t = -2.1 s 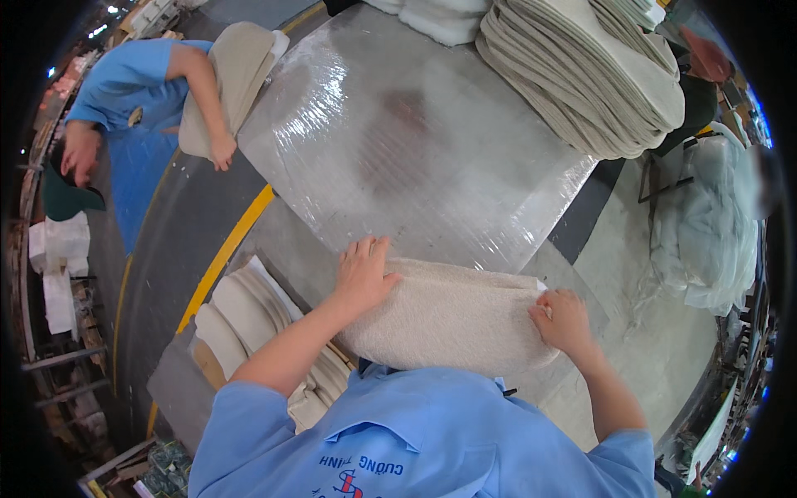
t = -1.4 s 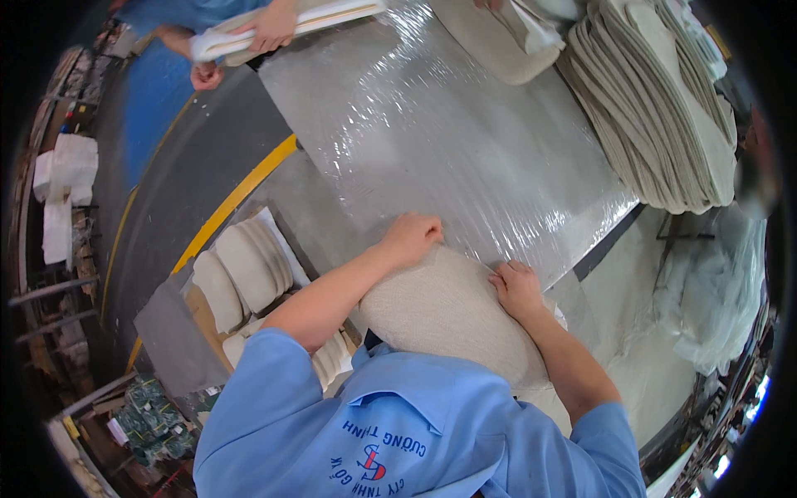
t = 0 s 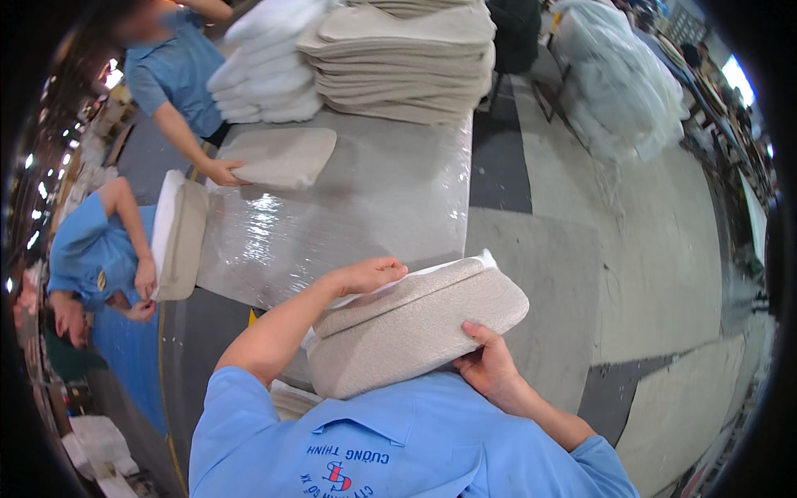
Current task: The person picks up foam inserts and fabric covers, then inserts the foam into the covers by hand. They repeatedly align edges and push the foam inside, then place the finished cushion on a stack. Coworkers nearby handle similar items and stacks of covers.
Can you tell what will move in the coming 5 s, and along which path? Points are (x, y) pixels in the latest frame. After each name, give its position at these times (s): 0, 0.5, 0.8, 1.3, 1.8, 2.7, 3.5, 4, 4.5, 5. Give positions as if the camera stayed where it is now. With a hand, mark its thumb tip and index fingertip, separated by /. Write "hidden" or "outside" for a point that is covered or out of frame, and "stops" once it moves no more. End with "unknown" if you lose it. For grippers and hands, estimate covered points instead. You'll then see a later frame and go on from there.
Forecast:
beige cushion cover with white foam insert: (413, 326) (418, 325) (423, 330) (426, 331) (429, 322) (435, 318) (430, 318) (438, 313) (423, 306) (421, 318)
left hand: (406, 275)/(401, 276) (411, 284)/(402, 280) (417, 276)/(409, 279) (413, 276)/(404, 279) (436, 275)/(432, 267) (487, 303)/(491, 306) (480, 294)/(483, 293) (497, 310)/(488, 304) (481, 306)/(474, 297) (482, 306)/(477, 308)
right hand: (467, 322)/(459, 314) (484, 308)/(487, 307) (443, 283)/(451, 277) (444, 275)/(451, 275) (499, 297)/(489, 295) (482, 323)/(482, 318) (478, 300)/(474, 299) (465, 323)/(463, 318) (457, 311)/(455, 302) (468, 309)/(463, 302)

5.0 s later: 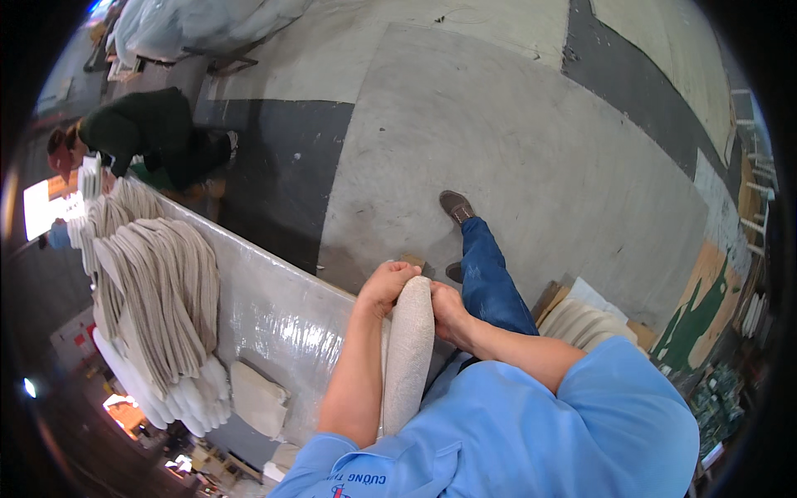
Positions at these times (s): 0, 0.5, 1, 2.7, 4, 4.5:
beige cushion cover with white foam insert: (408, 355) (449, 355) (462, 365) (425, 363) (411, 383) (419, 365)
left hand: (420, 267)/(420, 278) (431, 271)/(429, 286) (426, 278)/(429, 286) (393, 431)/(388, 428) (398, 399)/(400, 369) (406, 306)/(400, 304)
right hand: (422, 280)/(412, 285) (443, 275)/(442, 286) (449, 291)/(453, 296) (408, 257)/(426, 276) (435, 291)/(436, 289) (418, 292)/(423, 291)

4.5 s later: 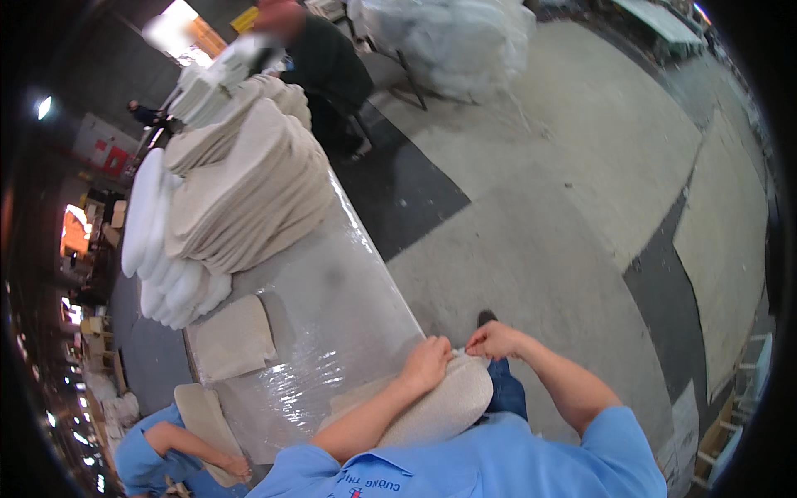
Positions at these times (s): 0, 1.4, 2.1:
left hand: (450, 356)/(445, 353) (463, 354)/(456, 355) (459, 339)/(453, 343)
right hand: (466, 352)/(467, 354) (470, 347)/(471, 354) (459, 337)/(467, 340)

